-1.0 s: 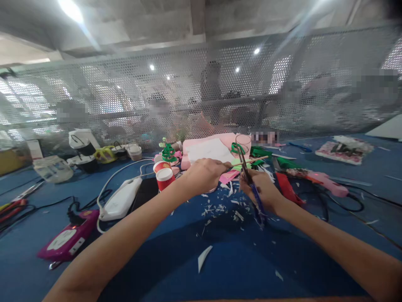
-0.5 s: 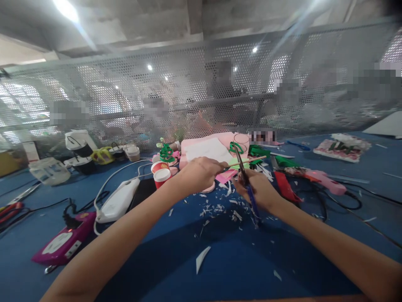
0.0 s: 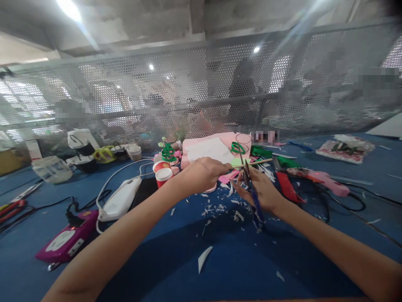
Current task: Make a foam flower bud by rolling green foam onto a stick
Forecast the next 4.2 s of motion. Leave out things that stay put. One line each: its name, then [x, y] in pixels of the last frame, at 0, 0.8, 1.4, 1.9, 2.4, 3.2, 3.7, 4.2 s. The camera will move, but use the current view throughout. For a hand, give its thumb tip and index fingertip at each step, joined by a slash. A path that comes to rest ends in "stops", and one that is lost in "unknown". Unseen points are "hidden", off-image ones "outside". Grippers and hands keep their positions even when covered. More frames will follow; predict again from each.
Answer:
right hand: [234, 185]/[239, 186] [235, 180]/[240, 183] [237, 181]/[244, 185] [240, 180]/[243, 185] [242, 181]/[244, 186] [232, 182]/[241, 186] [235, 179]/[241, 188] unknown

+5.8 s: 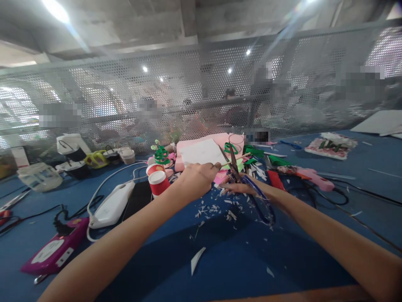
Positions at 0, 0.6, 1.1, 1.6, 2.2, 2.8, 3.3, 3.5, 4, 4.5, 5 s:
left hand: [208, 176]/[217, 167] [209, 177]/[219, 168] [209, 177]/[219, 169] [210, 175]/[220, 168] [211, 179]/[221, 171] [208, 176]/[219, 168] [212, 177]/[220, 168] [211, 178]/[220, 168] [211, 177]/[220, 171] [215, 177]/[222, 182] [210, 181]/[220, 174]
right hand: [225, 188]/[226, 189] [226, 184]/[231, 189] stops

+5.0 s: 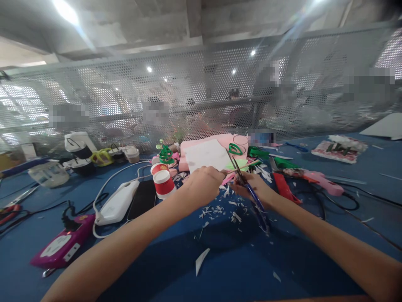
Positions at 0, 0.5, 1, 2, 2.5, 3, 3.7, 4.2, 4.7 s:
left hand: [215, 181]/[225, 174] [211, 175]/[222, 170] [217, 180]/[225, 170] [217, 179]/[226, 169] [218, 180]/[228, 172] [219, 180]/[229, 174] [213, 177]/[226, 167] [218, 172]/[225, 170] [217, 179]/[226, 171]

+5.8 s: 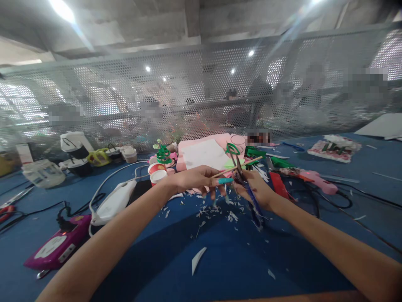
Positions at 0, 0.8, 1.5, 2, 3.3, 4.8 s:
blue-handled scissors: [246, 186] [246, 181] [245, 181] [249, 182] [259, 166] [234, 174]
thin wooden stick: [235, 169] [234, 164] [234, 163] [234, 162] [211, 165] [210, 176]
left hand: [222, 184]/[230, 184] [208, 174]/[214, 170] [213, 174]/[213, 172] [212, 174]/[212, 172] [210, 169]/[210, 176] [218, 178]/[219, 178]
right hand: [236, 186]/[237, 186] [237, 184]/[238, 186] [240, 179]/[244, 181] [238, 183]/[244, 192] [245, 163]/[253, 173] [234, 178]/[242, 175]

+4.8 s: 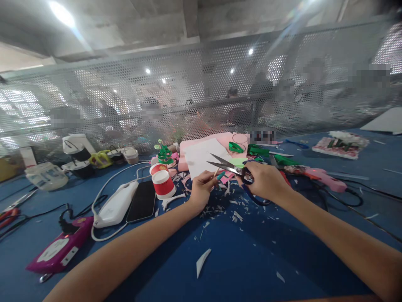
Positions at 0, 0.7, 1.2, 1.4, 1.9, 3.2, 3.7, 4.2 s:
blue-handled scissors: [239, 172] [250, 167] [243, 171] [240, 172] [240, 175] [241, 187] stops
thin wooden stick: [214, 175] [217, 172] [214, 176] [214, 177] [219, 180] [222, 185] [216, 187] [217, 196]
green foam strip: [236, 148] [236, 148] [236, 148] [236, 148] [236, 148] [233, 150] [225, 161] [224, 161]
left hand: [221, 177]/[223, 177] [220, 174]/[223, 179] [221, 177]/[222, 175] [222, 178]/[222, 176] [224, 177]/[224, 182] [228, 184]/[226, 182] [222, 187]/[215, 169] [220, 175]/[208, 155]
right hand: [238, 177]/[246, 174] [254, 175]/[261, 178] [240, 180]/[249, 184] [239, 179]/[246, 180] [243, 179]/[249, 175] [233, 156]/[238, 154] [228, 164]/[231, 166] [234, 167]/[235, 164]

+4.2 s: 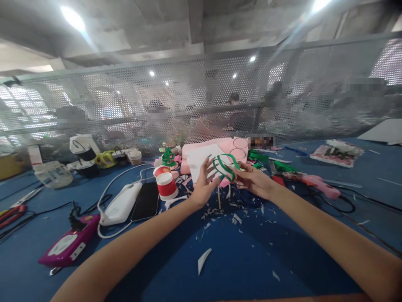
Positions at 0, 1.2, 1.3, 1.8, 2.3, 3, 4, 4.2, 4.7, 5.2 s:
green foam strip: [226, 166] [226, 175] [227, 174] [226, 176] [211, 167] [247, 191] [222, 186] [228, 175] [215, 174] [206, 152]
left hand: [221, 179]/[211, 159] [222, 182]/[221, 171] [221, 182]/[220, 170] [224, 187]/[219, 169] [205, 166]/[203, 147] [227, 192]/[252, 192] [225, 180]/[230, 180] [218, 175]/[221, 175] [211, 172]/[218, 172] [215, 173]/[216, 174]
right hand: [235, 172]/[236, 168] [237, 174]/[232, 176] [237, 174]/[231, 171] [234, 167]/[232, 161] [232, 179]/[226, 171] [243, 167]/[237, 164] [230, 172]/[227, 165] [227, 177]/[223, 169] [231, 177]/[221, 176] [226, 181]/[224, 176]

